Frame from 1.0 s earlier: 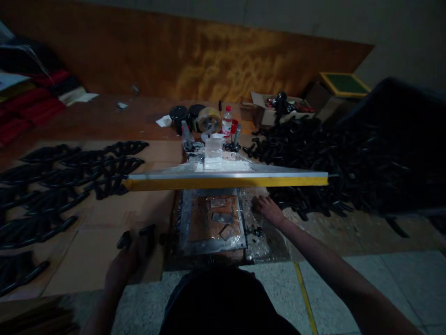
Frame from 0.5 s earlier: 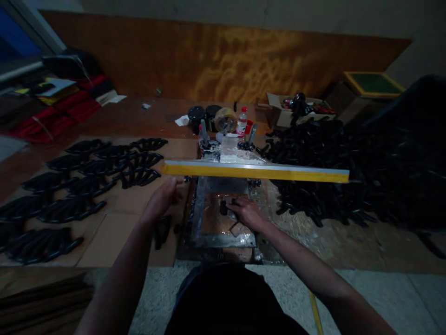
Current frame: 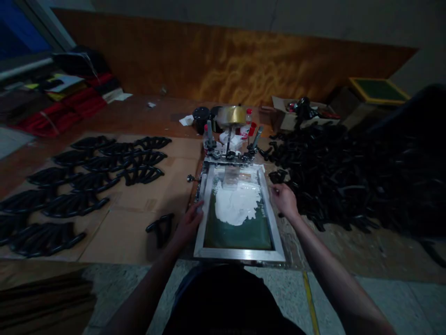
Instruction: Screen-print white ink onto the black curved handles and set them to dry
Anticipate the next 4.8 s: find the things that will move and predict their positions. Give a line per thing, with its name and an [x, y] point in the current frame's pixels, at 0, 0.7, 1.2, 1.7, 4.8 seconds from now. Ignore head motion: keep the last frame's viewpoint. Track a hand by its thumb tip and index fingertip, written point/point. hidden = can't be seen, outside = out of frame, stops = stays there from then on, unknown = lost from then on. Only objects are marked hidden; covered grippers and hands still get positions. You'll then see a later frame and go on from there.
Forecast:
aluminium screen-printing frame with yellow edge: [237, 212] hidden hidden [250, 181] hidden
right hand: [266, 190]/[262, 187] [274, 183]/[271, 181] unknown

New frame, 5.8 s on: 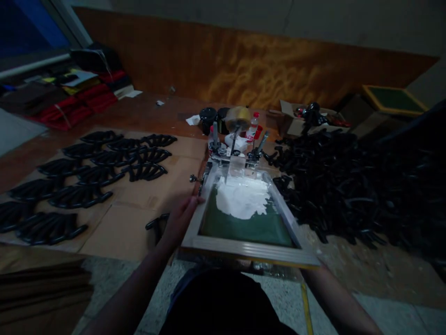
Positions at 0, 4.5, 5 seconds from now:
small white wiping cloth: hidden [254, 166] [268, 165]
right hand: [262, 202]/[257, 198] [258, 169]/[257, 167] [269, 170]/[266, 170]

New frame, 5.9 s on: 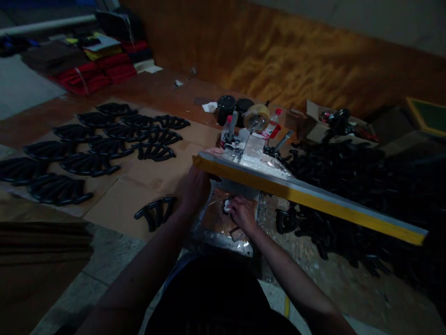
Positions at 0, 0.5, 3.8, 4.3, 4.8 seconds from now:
aluminium screen-printing frame with yellow edge: [279, 184] [280, 185] hidden hidden [248, 217]
black curved handle: hidden hidden [313, 226] [234, 211] hidden
right hand: [229, 209]/[227, 210] [228, 210]/[226, 211] [302, 225]/[301, 219] [236, 215]/[230, 210] [281, 202]/[275, 196]

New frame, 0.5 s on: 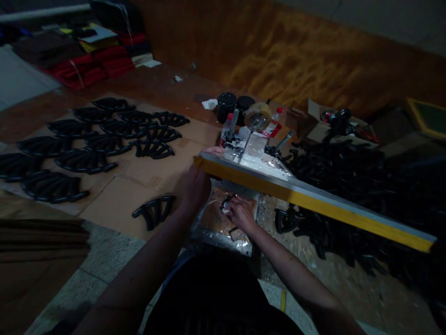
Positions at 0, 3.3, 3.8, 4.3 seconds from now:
aluminium screen-printing frame with yellow edge: [282, 187] hidden hidden [248, 218]
black curved handle: hidden [312, 227] [233, 211] hidden
right hand: [227, 210]/[225, 211] [301, 226]/[300, 219] [236, 215]/[229, 209] [281, 203]/[275, 197]

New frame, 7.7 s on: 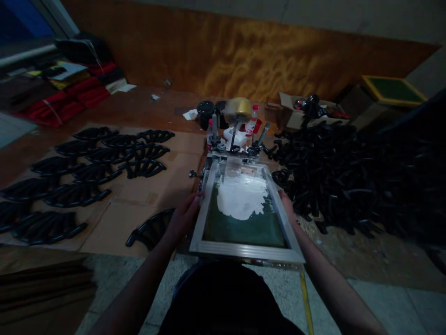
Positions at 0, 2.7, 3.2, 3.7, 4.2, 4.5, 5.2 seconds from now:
aluminium screen-printing frame with yellow edge: [244, 209] [233, 157] stops
fan-shaped bunch of black curved handles: hidden hidden hidden [152, 224] [148, 224] [147, 222] [79, 187]
black curved handle: hidden [284, 200] [236, 200] [226, 205] stops

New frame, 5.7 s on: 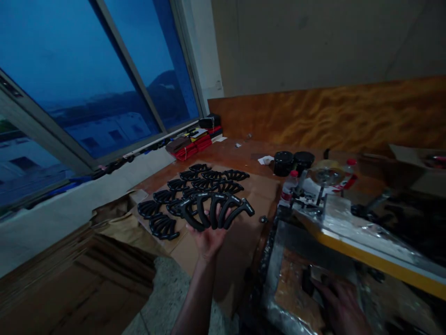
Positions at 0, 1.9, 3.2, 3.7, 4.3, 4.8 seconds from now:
aluminium screen-printing frame with yellow edge: [369, 239] [390, 330] [373, 326] outside outside outside
ink-stained squeegee: [337, 212] [337, 212] [339, 249] [352, 218] stops
fan-shaped bunch of black curved handles: [213, 208] [216, 221] stops
black curved handle: [309, 281] hidden hidden [325, 289] [235, 257] [238, 261]
black curved handle: hidden hidden hidden outside outside [320, 291]
left hand: [186, 223]/[213, 203] [291, 259]/[293, 257] [291, 268]/[284, 257] [304, 239]/[304, 238] [239, 264]/[232, 267] [301, 219]/[303, 223]
right hand: [329, 303]/[312, 283] [421, 285]/[410, 276] [349, 248]/[343, 229] [332, 298]/[331, 294] outside [327, 297]/[314, 285]

